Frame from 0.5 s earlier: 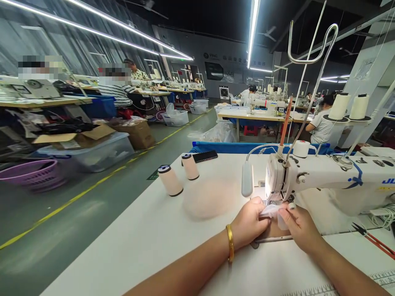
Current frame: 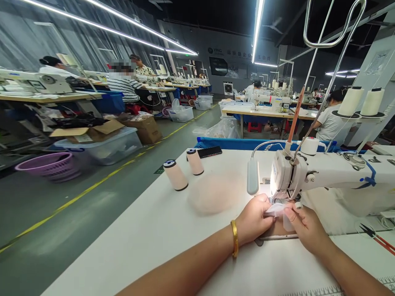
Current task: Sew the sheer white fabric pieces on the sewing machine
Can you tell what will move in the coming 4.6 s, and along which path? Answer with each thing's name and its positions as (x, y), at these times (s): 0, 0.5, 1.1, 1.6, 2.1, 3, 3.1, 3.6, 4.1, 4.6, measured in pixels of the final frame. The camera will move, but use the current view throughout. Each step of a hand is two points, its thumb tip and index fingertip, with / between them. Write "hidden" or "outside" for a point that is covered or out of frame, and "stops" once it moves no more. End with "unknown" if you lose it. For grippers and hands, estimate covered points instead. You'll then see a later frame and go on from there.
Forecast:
sheer white fabric piece: (278, 211) (280, 211) (278, 227) (280, 234) (279, 226) (277, 225) (276, 224) (276, 218) (275, 215) (276, 213)
left hand: (272, 217)/(271, 224) (274, 216)/(269, 223) (273, 234)/(270, 243) (279, 236)/(274, 249) (277, 225)/(274, 236) (272, 232)/(274, 241) (272, 230)/(274, 239) (268, 224)/(272, 229) (268, 216)/(272, 224) (269, 213)/(270, 216)
right hand: (287, 207)/(281, 216) (287, 206)/(280, 212) (285, 227)/(287, 239) (284, 239)/(289, 246) (284, 231)/(289, 233) (283, 235)/(280, 241) (283, 233)/(280, 238) (285, 227)/(278, 228) (285, 221)/(277, 221) (284, 219)/(276, 212)

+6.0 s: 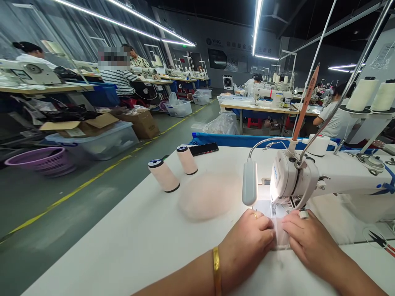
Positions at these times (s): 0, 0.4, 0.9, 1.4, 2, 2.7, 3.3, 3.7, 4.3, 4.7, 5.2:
sheer white fabric piece: (279, 233) (280, 225) (278, 232) (276, 223) (275, 211) (264, 267) (262, 241) (264, 250) (278, 243) stops
left hand: (274, 237)/(273, 245) (271, 228)/(274, 234) (270, 244)/(274, 257) (268, 230)/(273, 237) (267, 215)/(268, 222) (254, 256)/(250, 259) (253, 230)/(245, 228) (251, 223)/(252, 234) (271, 236)/(279, 223) (269, 229)/(282, 224) (268, 225)/(277, 229)
right hand: (293, 232)/(286, 240) (296, 225)/(283, 222) (290, 243)/(281, 250) (291, 232)/(277, 231) (292, 223)/(277, 210) (275, 256)/(259, 253) (275, 267)/(263, 277) (284, 285)/outside (280, 230)/(286, 243) stops

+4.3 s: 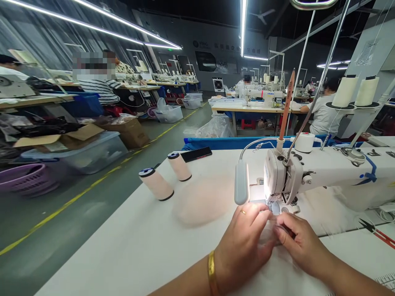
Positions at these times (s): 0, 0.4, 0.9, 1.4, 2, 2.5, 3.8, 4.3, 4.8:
sheer white fabric piece: (273, 238) (273, 240) (272, 240) (271, 240) (270, 240) (273, 238) (279, 246) (276, 243) (277, 234)
left hand: (267, 233)/(273, 219) (264, 227)/(276, 220) (263, 223)/(272, 225) (265, 221)/(275, 223) (264, 221)/(272, 226) (263, 225)/(272, 225) (274, 241)/(270, 249) (273, 247)/(271, 242) (277, 250)/(276, 228)
right hand: (275, 227)/(281, 238) (276, 227)/(283, 241) (276, 227)/(280, 240) (276, 227)/(280, 240) (275, 227)/(279, 240) (279, 228)/(277, 233) (278, 223)/(281, 226) (276, 229)/(272, 237) (284, 223)/(269, 220)

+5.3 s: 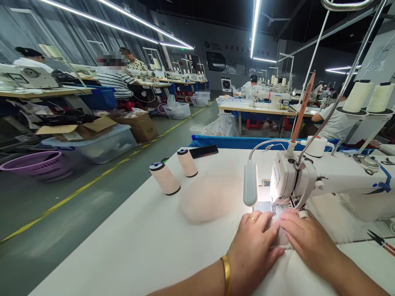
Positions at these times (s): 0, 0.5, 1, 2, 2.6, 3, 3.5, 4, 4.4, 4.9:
sheer white fabric piece: (281, 234) (281, 223) (278, 233) (275, 225) (274, 219) (273, 220) (271, 218) (275, 219) (275, 219) (274, 216)
left hand: (281, 251)/(282, 229) (268, 234)/(277, 228) (272, 235)/(277, 245) (270, 228)/(275, 233) (269, 219)/(272, 226) (265, 213)/(269, 208) (268, 247)/(264, 252) (271, 237)/(274, 239) (269, 236)/(274, 241) (268, 232)/(276, 237)
right hand: (289, 230)/(279, 231) (291, 224)/(288, 235) (280, 262)/(282, 256) (283, 244)/(276, 236) (283, 235)/(274, 226) (289, 227)/(282, 216) (292, 225)/(282, 219) (293, 234)/(277, 233) (293, 233)/(282, 240) (292, 226)/(277, 222)

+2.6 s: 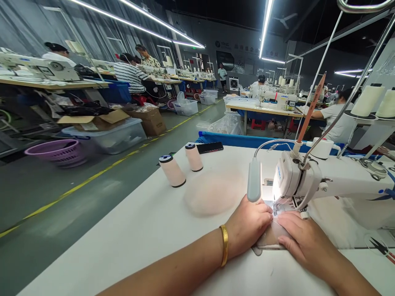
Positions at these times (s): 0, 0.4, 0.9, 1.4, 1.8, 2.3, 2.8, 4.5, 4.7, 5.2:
sheer white fabric piece: (276, 216) (276, 218) (274, 215) (277, 217) (277, 217) (276, 214) (274, 204) (187, 202) (197, 199) (215, 195)
left hand: (270, 218)/(272, 226) (266, 212)/(271, 207) (268, 246)/(263, 249) (271, 236)/(274, 239) (269, 235)/(274, 240) (269, 231)/(276, 237) (271, 220)/(274, 228) unknown
right hand: (283, 235)/(274, 226) (290, 228)/(283, 216) (293, 226)/(283, 219) (294, 235)/(277, 232) (293, 234)/(281, 240) (292, 227)/(277, 222) (290, 223)/(277, 214) (224, 170)/(231, 179) (224, 166)/(230, 175) (231, 170)/(236, 163)

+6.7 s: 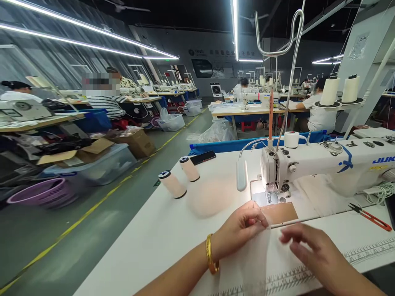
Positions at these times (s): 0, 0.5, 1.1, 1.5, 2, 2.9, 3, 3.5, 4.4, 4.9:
sheer white fabric piece: (256, 247) (268, 247) (270, 234) (273, 233) (272, 232) (270, 233) stops
left hand: (268, 225)/(266, 233) (269, 230)/(260, 226) (275, 218)/(267, 228) (272, 217)/(266, 223) (274, 216)/(268, 215) (259, 215)/(263, 223) (260, 214)/(263, 223) (259, 214)/(262, 225) (263, 216)/(271, 225) (262, 214)/(268, 220)
right hand: (288, 250)/(278, 232) (273, 239)/(278, 240) (268, 218)/(272, 219) (271, 215)/(275, 221) (271, 211)/(275, 219) (277, 219)/(273, 223) (277, 219)/(273, 223) (276, 220)/(275, 224) (277, 217)/(277, 224) (275, 217)/(277, 221)

